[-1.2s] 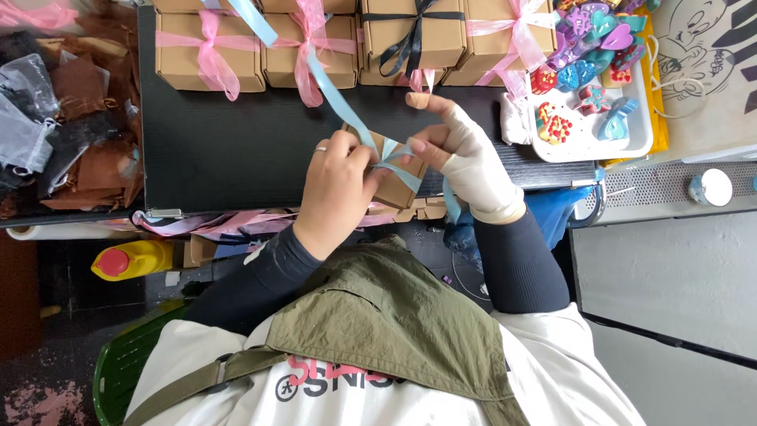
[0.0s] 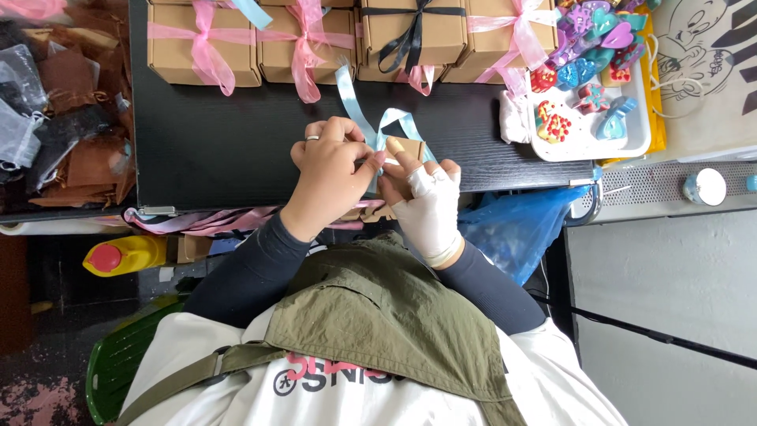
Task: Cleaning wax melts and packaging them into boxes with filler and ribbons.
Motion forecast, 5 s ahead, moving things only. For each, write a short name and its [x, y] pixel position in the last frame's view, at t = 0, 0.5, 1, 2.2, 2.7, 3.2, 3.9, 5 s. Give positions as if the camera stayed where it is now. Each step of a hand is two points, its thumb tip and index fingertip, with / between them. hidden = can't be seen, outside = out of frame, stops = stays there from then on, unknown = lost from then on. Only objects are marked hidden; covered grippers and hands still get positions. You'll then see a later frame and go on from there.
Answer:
small brown cardboard box: [396, 160] [388, 162] [388, 170] [376, 170] [378, 174] stops
light blue satin ribbon: [382, 140] [377, 159] [384, 163] [370, 170] [368, 175] [366, 176] [366, 186] [375, 192]
left hand: [383, 159]/[371, 159] [375, 148]/[362, 150] [379, 191]/[375, 144] [334, 177]/[318, 187] [334, 181]/[316, 188] [331, 200]/[339, 218] [358, 199]/[359, 189] [377, 188]/[360, 177]
right hand: [380, 182]/[390, 144] [424, 248]/[406, 206] [401, 188]/[423, 151] [391, 170]/[400, 158] [395, 192]/[382, 178] [402, 185]/[381, 178] [395, 189]/[384, 178] [399, 174]/[393, 164]

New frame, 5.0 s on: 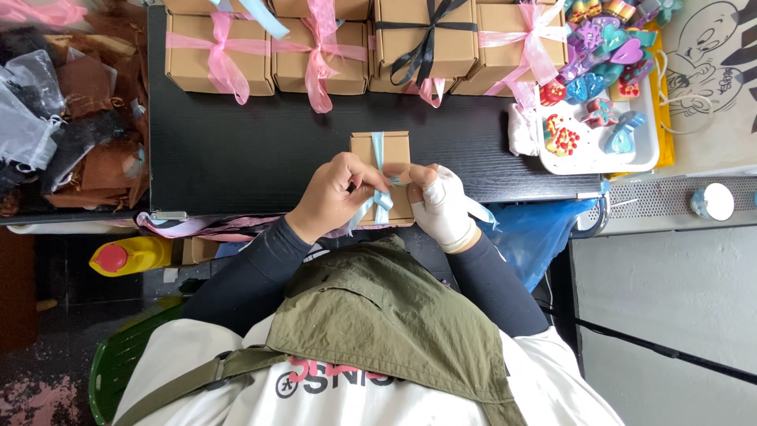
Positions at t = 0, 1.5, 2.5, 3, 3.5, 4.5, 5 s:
small brown cardboard box: [381, 178] [378, 184] [388, 186] [395, 175] [377, 196] [319, 25] [330, 35]
light blue satin ribbon: [381, 193] [380, 192] [387, 187] [396, 179] [379, 196] [324, 20] [333, 27]
left hand: [382, 189]/[366, 178] [375, 181]/[382, 180] [373, 181]/[350, 148] [352, 186]/[333, 176] [363, 229]/[351, 142] [315, 68]/outside [321, 125]/[251, 65]
right hand: [404, 176]/[399, 166] [410, 188]/[431, 165] [415, 184]/[445, 167] [430, 171]/[456, 156] [402, 233]/[416, 175] [435, 178]/[454, 138] [475, 197]/[480, 205]

